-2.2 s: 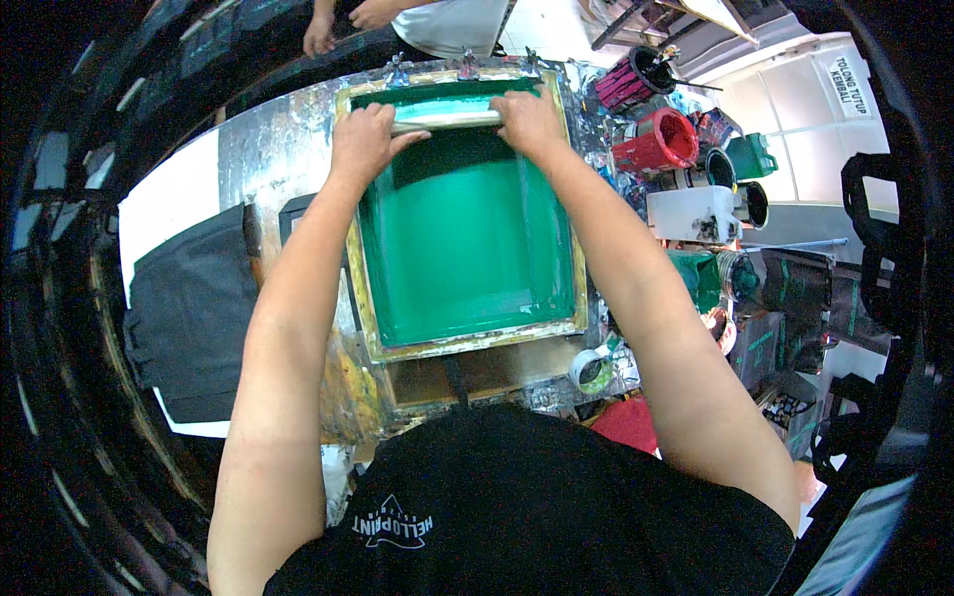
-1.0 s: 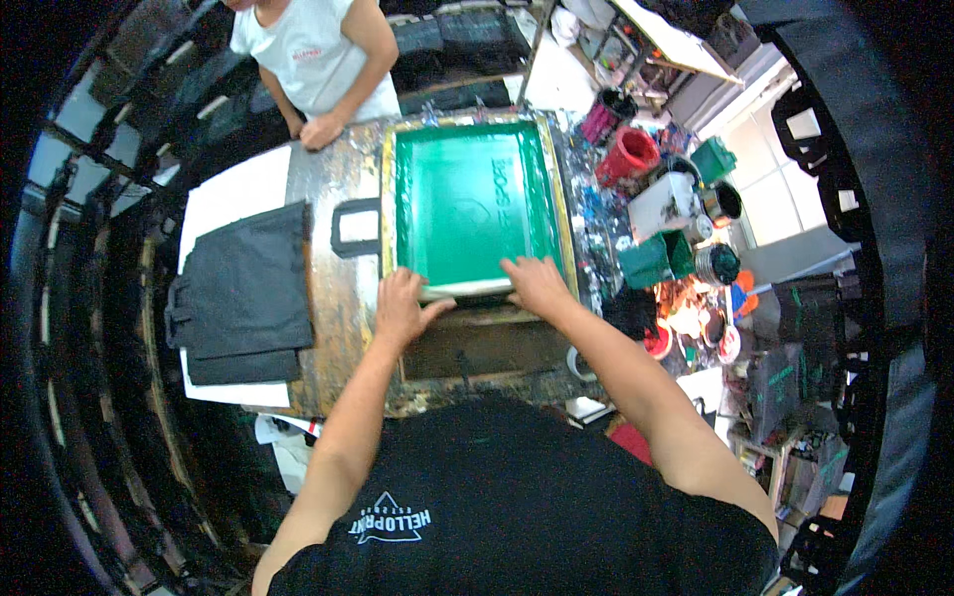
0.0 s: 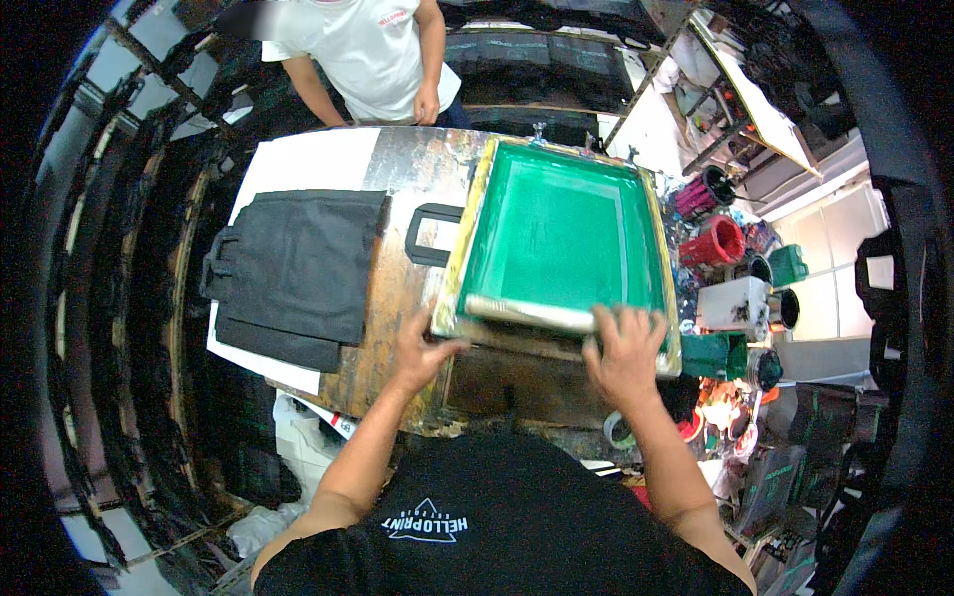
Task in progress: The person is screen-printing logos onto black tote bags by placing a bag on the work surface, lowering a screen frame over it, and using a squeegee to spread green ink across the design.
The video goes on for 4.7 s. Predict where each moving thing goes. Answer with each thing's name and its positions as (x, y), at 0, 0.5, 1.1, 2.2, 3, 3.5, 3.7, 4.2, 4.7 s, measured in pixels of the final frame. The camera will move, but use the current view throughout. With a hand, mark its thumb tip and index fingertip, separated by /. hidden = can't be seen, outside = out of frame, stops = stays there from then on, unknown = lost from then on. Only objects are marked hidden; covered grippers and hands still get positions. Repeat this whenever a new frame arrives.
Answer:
wooden squeegee: (540, 316) (577, 137) (568, 97) (587, 111) (575, 94) (587, 104) (582, 107) (573, 131) (544, 282)
wooden screen frame with green mesh: (563, 241) (596, 191) (595, 161) (605, 166) (593, 151) (612, 160) (610, 162) (600, 187) (563, 254)
black tote bag: (435, 235) (435, 235) (475, 234) (296, 91) hidden hidden hidden hidden hidden
black tote bag: (298, 268) (298, 268) (298, 268) (306, 255) (472, 244) (546, 263) (547, 266) (432, 234) (432, 234)
left hand: (466, 344)/(438, 297) (463, 291)/(421, 267) (353, 237)/(346, 230) (336, 307)/(332, 293) (519, 357)/(510, 303) (572, 394)/(575, 335) (573, 398)/(578, 339) (538, 271)/(509, 235) (419, 322)/(447, 324)
right hand: (587, 342)/(598, 307) (616, 154)/(653, 147) (604, 109)/(640, 109) (637, 134)/(666, 118) (623, 109)/(657, 91) (630, 97)/(669, 117) (630, 98)/(669, 118) (616, 145)/(653, 129) (584, 316)/(590, 283)

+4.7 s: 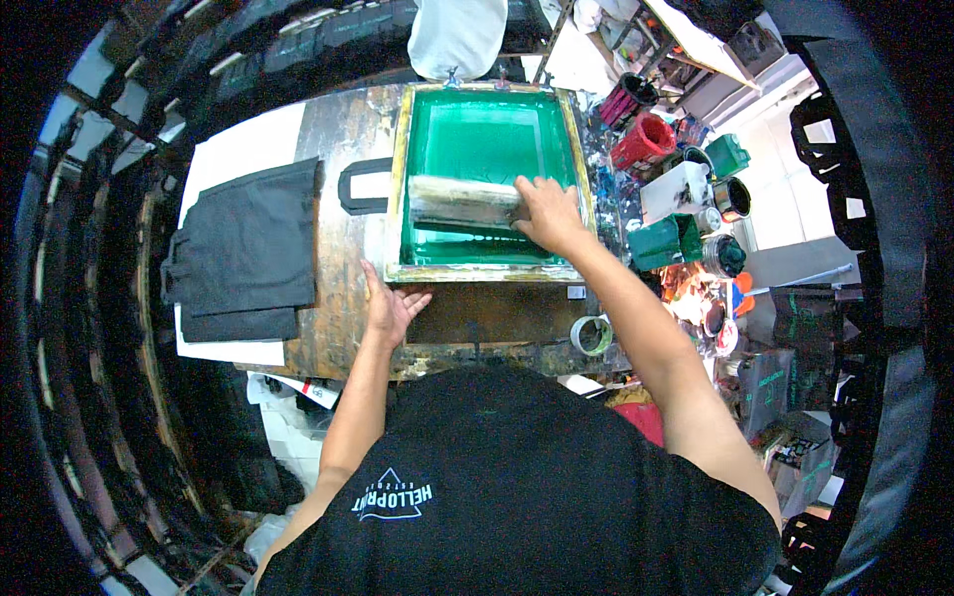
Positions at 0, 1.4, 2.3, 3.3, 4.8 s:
wooden squeegee: (474, 200) (462, 98) (479, 126) (476, 261) (466, 36)
wooden screen frame with green mesh: (486, 167) (488, 182) (488, 182) (488, 182) (499, 90)
black tote bag: (367, 186) (367, 186) (367, 186) (367, 186) (490, 188)
left hand: (360, 262)/(393, 266) (383, 205)/(373, 231) (460, 135)/(429, 128) (458, 272)/(427, 259) (407, 246)/(378, 234)
right hand: (521, 226)/(519, 191) (507, 106)/(496, 82) (517, 141)/(515, 127) (526, 268)/(522, 251) (501, 25)/(547, 25)

